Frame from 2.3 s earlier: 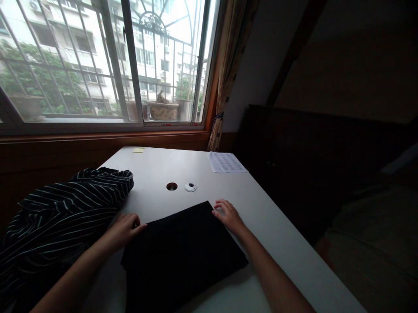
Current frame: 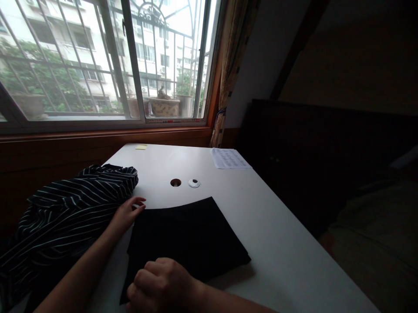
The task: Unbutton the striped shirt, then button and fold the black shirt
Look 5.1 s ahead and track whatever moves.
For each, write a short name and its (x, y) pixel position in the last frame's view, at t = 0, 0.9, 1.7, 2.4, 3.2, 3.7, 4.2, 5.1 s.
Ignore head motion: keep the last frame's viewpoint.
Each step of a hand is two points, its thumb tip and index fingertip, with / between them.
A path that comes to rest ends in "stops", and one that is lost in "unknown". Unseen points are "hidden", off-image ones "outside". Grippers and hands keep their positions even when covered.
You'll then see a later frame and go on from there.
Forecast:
folded black shirt: (183, 246) (185, 248) (185, 248) (186, 247) (212, 241) (216, 237) (216, 240) (233, 234)
left hand: (147, 205)/(146, 202) (173, 235)/(181, 218) (174, 241)/(180, 218) (172, 239)/(180, 221) (182, 275)/(196, 261) (181, 271)/(189, 272) (172, 244)/(177, 249) (177, 247)/(182, 253)
right hand: (125, 306)/(140, 298) (197, 245)/(195, 222) (217, 258)/(214, 230) (239, 264)/(228, 254) (251, 214)/(242, 213) (209, 223)/(206, 211) (190, 273)/(182, 249) (215, 251)/(215, 229)

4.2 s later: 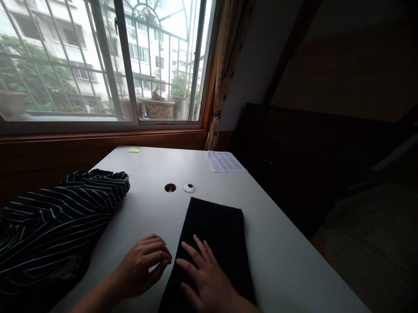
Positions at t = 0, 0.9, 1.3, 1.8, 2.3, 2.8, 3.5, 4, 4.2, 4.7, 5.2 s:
folded black shirt: (213, 250) (231, 243) (250, 237) (259, 238) (258, 244) (266, 235) (269, 233) (268, 235) (268, 234) (270, 231) (274, 225)
left hand: (166, 258)/(172, 265) (171, 262)/(176, 267) (172, 264)/(177, 270) (173, 265)/(178, 269) (173, 266)/(179, 269) (171, 263)/(177, 266) (174, 262)/(179, 266) (174, 261)/(178, 265) (174, 260)/(178, 263) stops
right hand: (186, 290)/(177, 262) (212, 262)/(212, 238) (243, 247)/(238, 228) (252, 265)/(240, 243) (238, 229)/(234, 214) (246, 217)/(245, 204) (252, 217)/(249, 205) (246, 199)/(243, 192) (256, 194)/(256, 191) (263, 202)/(264, 207) (268, 198)/(272, 200)

